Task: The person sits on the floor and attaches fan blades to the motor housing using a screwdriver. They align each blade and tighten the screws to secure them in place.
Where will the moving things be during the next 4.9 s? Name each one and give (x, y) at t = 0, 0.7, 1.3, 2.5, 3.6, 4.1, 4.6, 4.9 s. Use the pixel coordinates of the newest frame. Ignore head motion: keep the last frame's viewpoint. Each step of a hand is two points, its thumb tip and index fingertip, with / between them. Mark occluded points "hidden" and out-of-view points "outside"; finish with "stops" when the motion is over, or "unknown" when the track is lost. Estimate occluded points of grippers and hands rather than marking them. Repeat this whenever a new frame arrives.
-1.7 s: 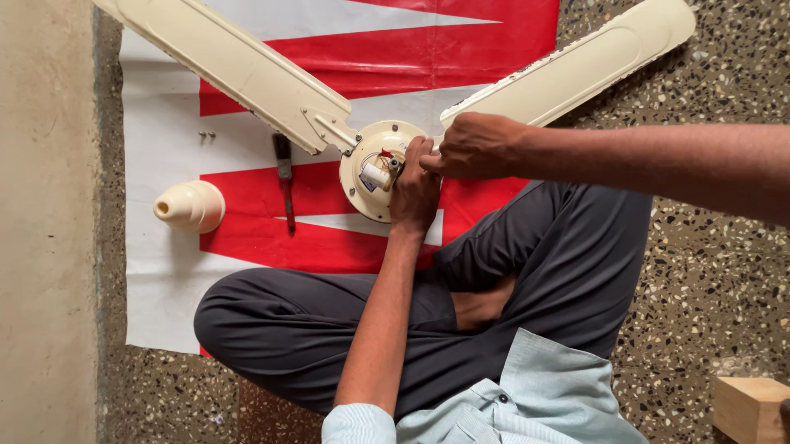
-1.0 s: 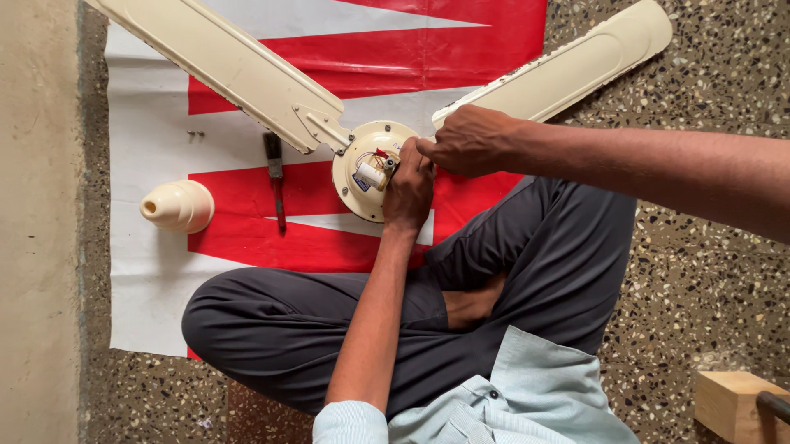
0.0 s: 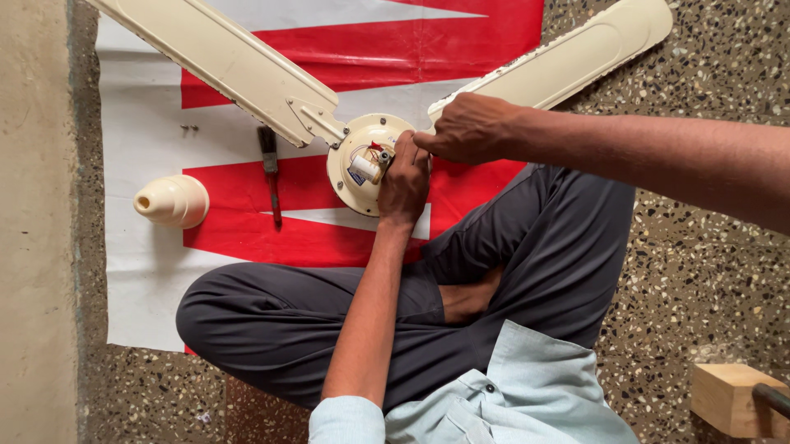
right hand: (437, 146)/(434, 133) (442, 146)/(446, 134) (440, 148)/(450, 136) (448, 140)/(446, 134) (457, 142)/(444, 132) (466, 142)/(448, 135) (463, 134)/(452, 128) (463, 134)/(453, 124)

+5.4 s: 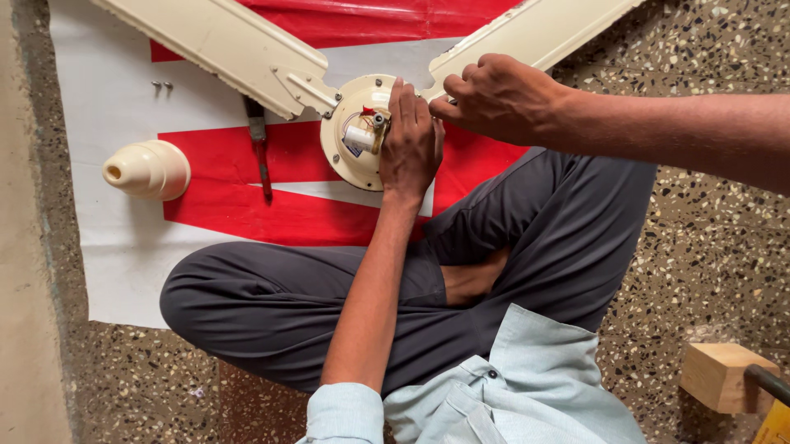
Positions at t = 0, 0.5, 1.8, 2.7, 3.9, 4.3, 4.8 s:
dark-handled screwdriver: (449, 100) (449, 107) hidden hidden hidden (442, 118) (447, 113)
left hand: (434, 117)/(417, 103) (435, 123)/(425, 99) (435, 121)/(427, 121) (429, 118)/(426, 123) stops
right hand: (469, 106)/(454, 94) (469, 109)/(454, 98) (463, 112)/(459, 101) (463, 106)/(471, 99) (458, 110)/(463, 97) (439, 113)/(456, 138) (470, 109)/(435, 103)

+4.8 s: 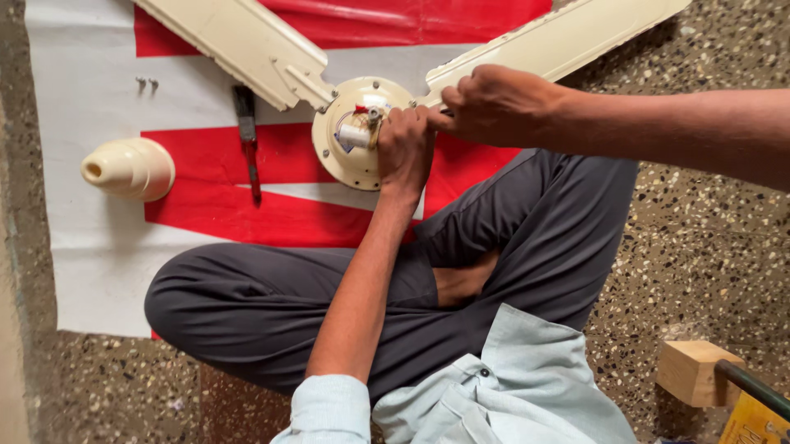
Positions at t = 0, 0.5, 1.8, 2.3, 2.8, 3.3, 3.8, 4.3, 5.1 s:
cream ceiling fan with two blades: (368, 132) (371, 130) (384, 122) (379, 125) (381, 123) (381, 129) (376, 125) (377, 119) (376, 117)
left hand: (429, 116)/(420, 126) (432, 116)/(421, 126) (438, 116)/(426, 116) (433, 114)/(424, 115) (431, 112)/(429, 108) (437, 112)/(429, 120) (437, 115)/(430, 116) (439, 109)/(431, 110) (437, 103)/(432, 105)
right hand: (469, 108)/(433, 102) (470, 106)/(461, 91) (463, 102)/(455, 87) (460, 101)/(452, 89) (455, 102)/(453, 86) (449, 110)/(470, 106) (455, 109)/(457, 101) (462, 107)/(446, 92) (456, 101)/(467, 96)

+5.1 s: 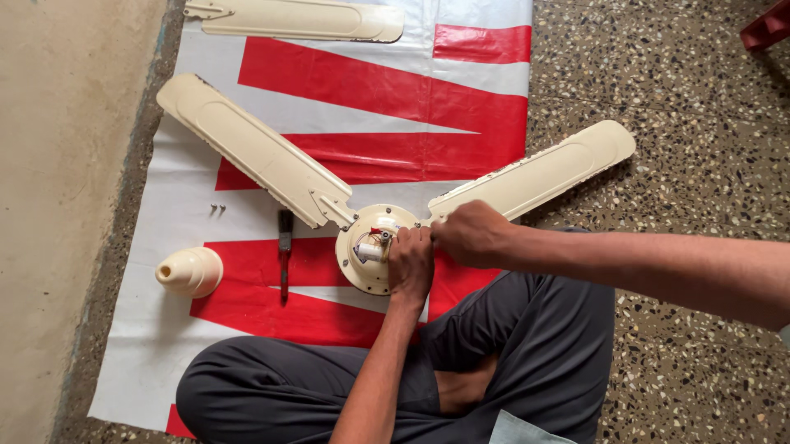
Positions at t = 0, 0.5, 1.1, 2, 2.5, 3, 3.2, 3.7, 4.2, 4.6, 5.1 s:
right hand: (443, 237)/(453, 234) (450, 237)/(449, 231) (457, 232)/(456, 228) (459, 237)/(457, 228) (441, 232)/(463, 238) (454, 232)/(442, 223) (457, 235)/(452, 226) (450, 242)/(466, 241) (455, 239)/(468, 238) (463, 238)/(471, 234) (454, 230)/(469, 250)

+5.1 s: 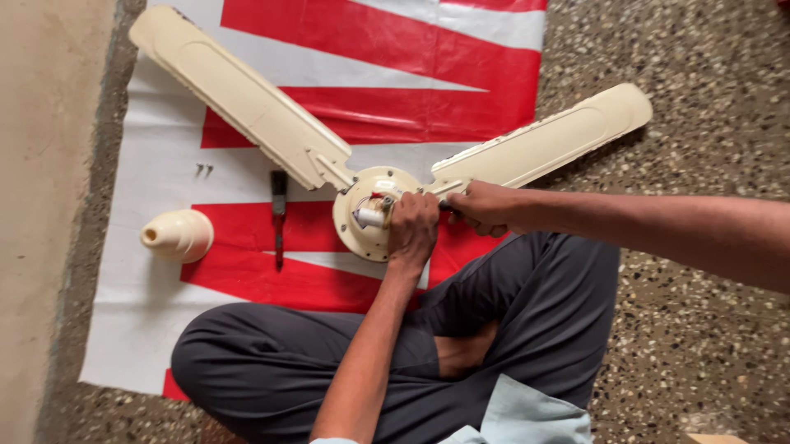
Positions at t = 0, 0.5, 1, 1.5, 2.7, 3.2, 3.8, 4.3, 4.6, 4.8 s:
right hand: (447, 195)/(461, 216) (463, 196)/(468, 195) (448, 210)/(470, 208) (472, 195)/(469, 188) (476, 195)/(476, 193) (449, 206)/(469, 224) (470, 210)/(475, 201) (472, 207)/(465, 193) (468, 204)/(470, 198) (455, 206)/(473, 211)

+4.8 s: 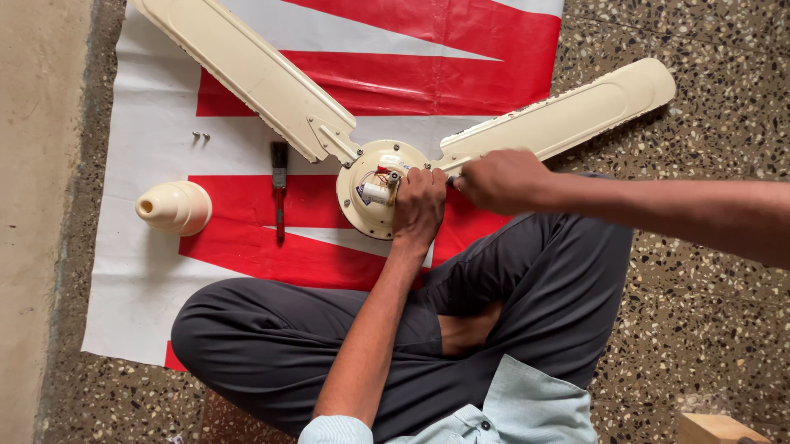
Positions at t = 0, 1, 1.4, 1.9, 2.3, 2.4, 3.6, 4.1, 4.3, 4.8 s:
right hand: (461, 182)/(480, 188) (456, 180)/(473, 185) (482, 179)/(479, 175) (456, 182)/(477, 191) (487, 180)/(473, 172) (485, 181)/(472, 173) (457, 180)/(476, 199) (476, 184)/(444, 168) (476, 183)/(450, 168) (454, 178)/(475, 173)

